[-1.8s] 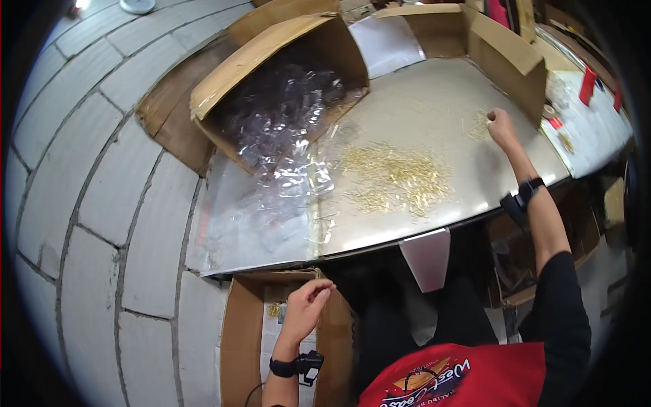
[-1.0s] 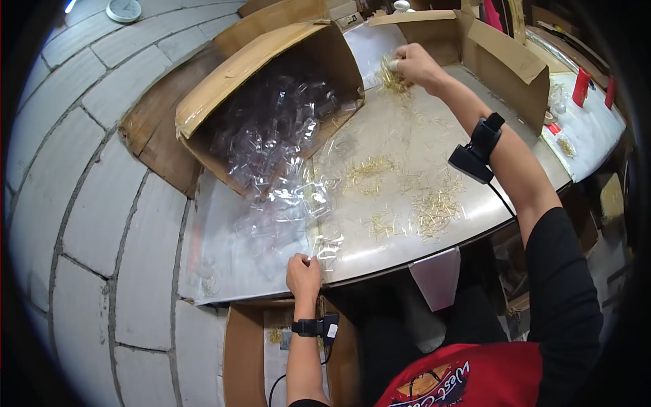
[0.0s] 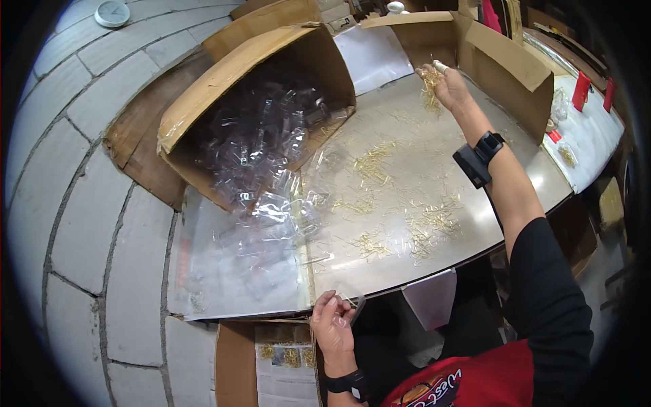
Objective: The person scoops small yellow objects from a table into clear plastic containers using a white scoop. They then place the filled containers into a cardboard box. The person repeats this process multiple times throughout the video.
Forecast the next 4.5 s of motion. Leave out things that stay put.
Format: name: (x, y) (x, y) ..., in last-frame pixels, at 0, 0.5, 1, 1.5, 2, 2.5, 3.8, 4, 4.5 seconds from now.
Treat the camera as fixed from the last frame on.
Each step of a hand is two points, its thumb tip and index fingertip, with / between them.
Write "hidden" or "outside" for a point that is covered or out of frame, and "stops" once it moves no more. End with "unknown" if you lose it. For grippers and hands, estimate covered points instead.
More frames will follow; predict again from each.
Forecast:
clear plastic container: (348, 305) (381, 346) (434, 335) (436, 335) (433, 340) (428, 347) (434, 351) (428, 353) (432, 348)
handful of gold pins: (431, 85) (439, 148) stops
batch of gold pins: (433, 223) (433, 223) (428, 254) (443, 316) (437, 343) (435, 352) (440, 364) (433, 367) (439, 360)
left hand: (331, 300)/(330, 293) (363, 346)/(371, 336) (419, 313)/(434, 313) (419, 314)/(439, 317) (420, 324)/(436, 327) (413, 325)/(430, 327) (416, 334)/(432, 330) (422, 336)/(430, 325) (411, 340)/(431, 331)
right hand: (436, 62)/(429, 60) (444, 148)/(441, 140) (414, 240)/(412, 214) (449, 291)/(451, 261) (468, 329)/(460, 321) (433, 353)/(427, 330) (443, 343)/(437, 331) (440, 352)/(427, 336) (446, 335)/(437, 318)

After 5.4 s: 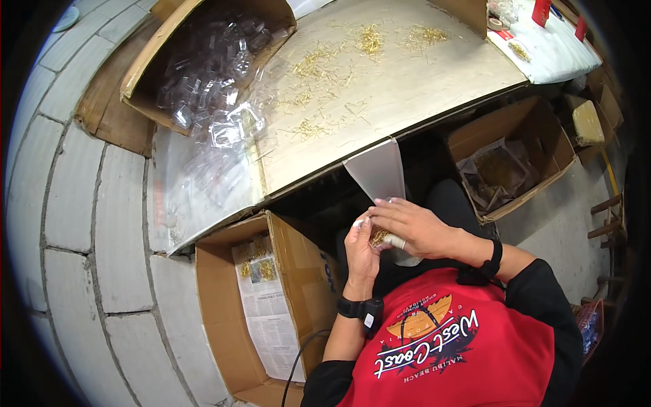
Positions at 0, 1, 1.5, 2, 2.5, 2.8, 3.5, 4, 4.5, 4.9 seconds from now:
clear plastic container: (380, 235) (371, 216) (370, 226) (372, 243) (405, 220) (402, 223) (383, 236) (347, 228) (313, 249) (218, 280)
batch of gold pins: (379, 237) (373, 216) (368, 227) (372, 244) (405, 222) (403, 223) (383, 237) (349, 228) (318, 248) (224, 277)
left hand: (360, 218)/(376, 210) (365, 235)/(364, 205) (351, 221)/(363, 209) (351, 234)/(367, 232) (386, 205)/(400, 206) (382, 205)/(396, 205) (375, 228)/(381, 219) (321, 217)/(339, 211) (291, 232)/(313, 226) (208, 284)/(216, 273)
right hand: (390, 240)/(375, 217) (400, 220)/(388, 204) (390, 246)/(371, 222) (377, 130)/(385, 103) (360, 128)/(355, 110) (397, 190)/(381, 173) (405, 241)/(386, 221) (392, 214)/(377, 197) (342, 251)/(314, 233) (358, 209)/(331, 192)

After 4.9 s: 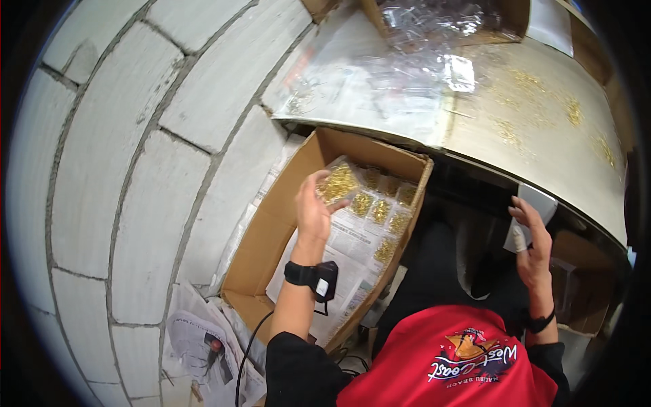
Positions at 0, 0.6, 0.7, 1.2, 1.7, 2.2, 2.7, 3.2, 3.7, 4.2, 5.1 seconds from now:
clear plastic container: (338, 183) (327, 210) (331, 210) (332, 222) (371, 238) (369, 231) (349, 226) hidden hidden hidden hidden
clear plastic container: hidden hidden hidden hidden hidden hidden (477, 104) (477, 104) (484, 109) (521, 120) (511, 170)
batch of gold pins: (338, 183) (327, 211) (332, 211) (332, 222) (371, 238) (369, 231) hidden hidden hidden hidden hidden
batch of gold pins: (507, 132) (507, 132) (507, 132) (507, 132) (507, 132) (507, 132) (507, 132) (536, 142) (539, 150) (539, 148) (530, 143)
left hand: (316, 177)/(330, 173) (319, 217)/(318, 216) (320, 217)/(320, 215) (319, 221)/(322, 220) (356, 242)/(353, 239) (379, 230)/(355, 223) (347, 201)/(340, 192) (460, 122)/(449, 103) (474, 123)/(460, 98) (511, 108)/(494, 103) (479, 160)/(482, 154)
right hand: (516, 230)/(519, 202) (503, 244)/(496, 220) (504, 247)/(497, 224) (507, 252)/(501, 234) (497, 255)/(494, 239) (501, 261)/(499, 246) (531, 193)/(534, 176) (530, 136)/(532, 119) (535, 151)/(534, 129) (530, 146)/(531, 128) (520, 142)/(524, 121)

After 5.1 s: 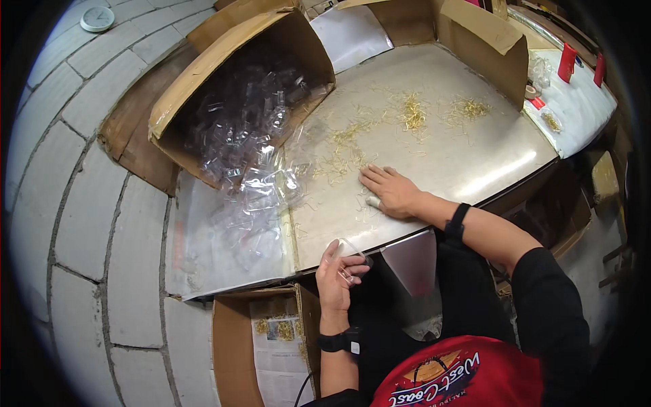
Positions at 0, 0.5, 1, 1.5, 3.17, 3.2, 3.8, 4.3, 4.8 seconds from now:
clear plastic container: (351, 260) (369, 283) (401, 295) (414, 309) (408, 321) (409, 322) (401, 321) (401, 319) (389, 316)
batch of gold pins: (381, 189) (395, 189) (398, 199) (395, 206) (408, 319) (408, 319) (402, 315) (404, 313) (392, 314)
left hand: (334, 255)/(339, 242) (361, 279)/(365, 271) (381, 284)/(379, 269) (392, 294)/(405, 292) (394, 301)/(407, 297) (393, 300)/(407, 297) (389, 297)/(401, 292) (396, 303)/(395, 294) (392, 307)/(389, 299)
right hand: (370, 198)/(365, 172) (381, 205)/(378, 180) (409, 272)/(406, 268) (376, 191)/(374, 170) (427, 309)/(408, 298) (425, 310)/(405, 298) (419, 310)/(407, 295) (422, 299)/(421, 299) (387, 266)/(383, 259)

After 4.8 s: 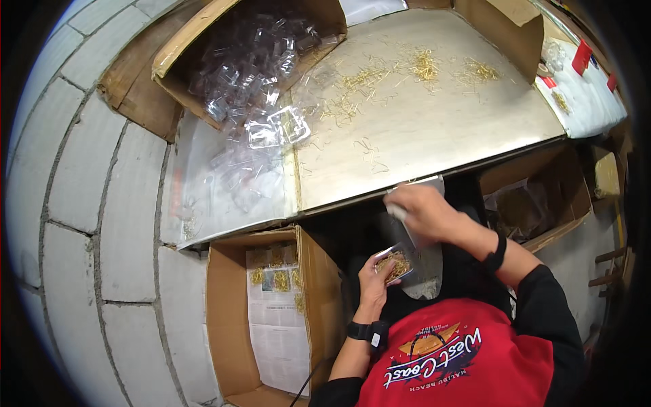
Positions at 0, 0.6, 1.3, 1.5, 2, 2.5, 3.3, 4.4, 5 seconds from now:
clear plastic container: (393, 266) (429, 255) (421, 272) (423, 265) (414, 260) (402, 262) (309, 275) hidden hidden
batch of gold pins: (394, 267) (429, 255) (422, 273) (424, 265) (415, 262) (401, 264) (308, 278) hidden hidden
batch of gold pins: (359, 81) (359, 81) (359, 81) (359, 81) (359, 81) (359, 81) (359, 81) (359, 81) (386, 112)
left hand: (394, 259)/(391, 251) (417, 236)/(427, 234) (409, 255)/(418, 253) (423, 271)/(418, 248) (402, 256)/(405, 244) (379, 249)/(396, 243) (296, 280)/(297, 262) (263, 295)/(256, 289) (269, 187)/(260, 187)
right hand: (394, 209)/(390, 202) (439, 241)/(426, 227) (431, 257)/(424, 249) (434, 250)/(431, 243) (435, 252)/(428, 237) (419, 278)/(407, 247) (397, 261)/(375, 243) (383, 160)/(371, 141) (391, 137)/(376, 116)

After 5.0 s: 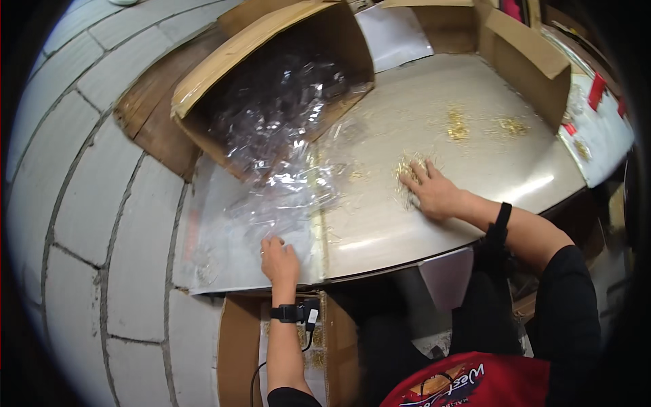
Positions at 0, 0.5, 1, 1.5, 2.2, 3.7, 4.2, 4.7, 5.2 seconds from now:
clear plastic container: (277, 241) (371, 292) (442, 323) (443, 315) (443, 322) (426, 318) (426, 323) (431, 326) (421, 335)
batch of gold pins: (413, 173) (417, 209) (432, 235) (444, 282) (441, 321) (423, 314) (424, 317) (426, 321) (417, 329)
left hand: (290, 246)/(280, 244) (349, 281)/(343, 274) (428, 301)/(440, 300) (425, 300)/(436, 298) (427, 307)/(439, 309) (419, 324)/(415, 302) (424, 326)/(417, 307) (428, 329)/(420, 309) (402, 320)/(412, 310)
right hand: (418, 200)/(403, 177) (417, 213)/(403, 192) (453, 274)/(441, 249) (439, 220)/(433, 201) (468, 282)/(461, 260) (443, 308)/(439, 292) (441, 298)/(441, 299) (435, 314)/(432, 313) (433, 325)/(426, 315)

